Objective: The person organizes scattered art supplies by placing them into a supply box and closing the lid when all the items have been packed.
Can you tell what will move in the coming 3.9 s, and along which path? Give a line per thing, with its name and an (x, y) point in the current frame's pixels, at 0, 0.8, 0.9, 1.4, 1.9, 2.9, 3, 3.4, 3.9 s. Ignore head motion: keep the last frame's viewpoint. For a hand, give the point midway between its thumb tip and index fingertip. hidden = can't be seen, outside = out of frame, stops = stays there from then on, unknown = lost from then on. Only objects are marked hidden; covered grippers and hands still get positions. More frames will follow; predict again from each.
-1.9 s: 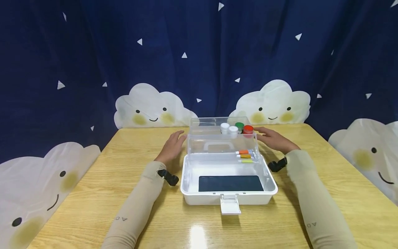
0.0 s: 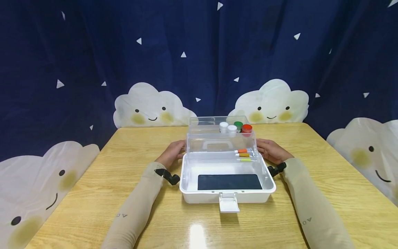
white plastic supply box with clear lid: (225, 163) (225, 163) (225, 163) (226, 163) (225, 163) (224, 159) (224, 158) stops
left hand: (191, 141) (190, 142) (190, 143) (191, 141) (191, 139) (190, 133) (189, 132) (188, 130) (187, 129)
right hand: (254, 140) (255, 141) (255, 141) (255, 139) (256, 137) (254, 132) (255, 131) (255, 128) (257, 127)

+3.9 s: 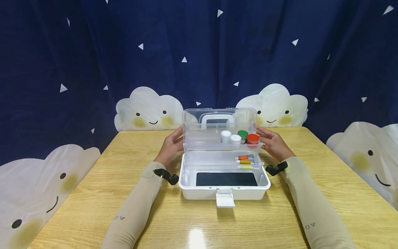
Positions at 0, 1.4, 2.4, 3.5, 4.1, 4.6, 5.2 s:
left hand: (188, 132) (183, 122) (186, 123) stops
right hand: (257, 130) (261, 120) (261, 120) (258, 125) (258, 125) (257, 125) (253, 125)

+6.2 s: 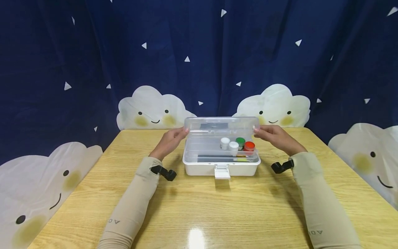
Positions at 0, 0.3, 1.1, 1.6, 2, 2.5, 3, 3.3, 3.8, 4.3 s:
left hand: (189, 128) (190, 129) (191, 131) (191, 132) (190, 129) (192, 133) (192, 137) (192, 139) (192, 141) (192, 143)
right hand: (254, 130) (254, 131) (255, 132) (256, 133) (256, 132) (256, 134) (255, 138) (255, 139) stops

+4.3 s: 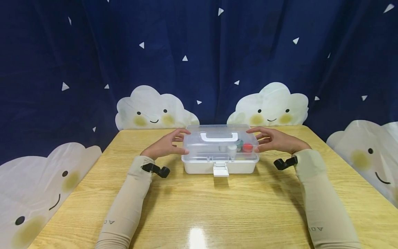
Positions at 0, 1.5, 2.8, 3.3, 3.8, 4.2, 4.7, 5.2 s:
left hand: (191, 142) (191, 145) (197, 142) (211, 151) (215, 157) (215, 157) (215, 158) (218, 158)
right hand: (253, 140) (253, 142) (252, 141) (237, 149) (228, 157) stops

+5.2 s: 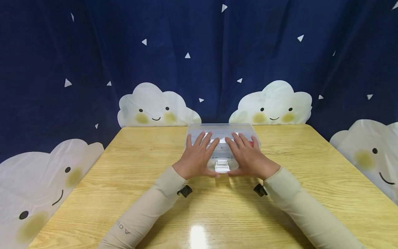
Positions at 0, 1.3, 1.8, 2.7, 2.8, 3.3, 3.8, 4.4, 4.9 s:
left hand: (220, 157) (221, 147) (220, 146) (220, 146) (220, 146) (221, 147) (221, 148) (221, 150) (220, 152)
right hand: (229, 156) (227, 148) (228, 147) (228, 147) (228, 147) (227, 147) (227, 148) (227, 148) (227, 153)

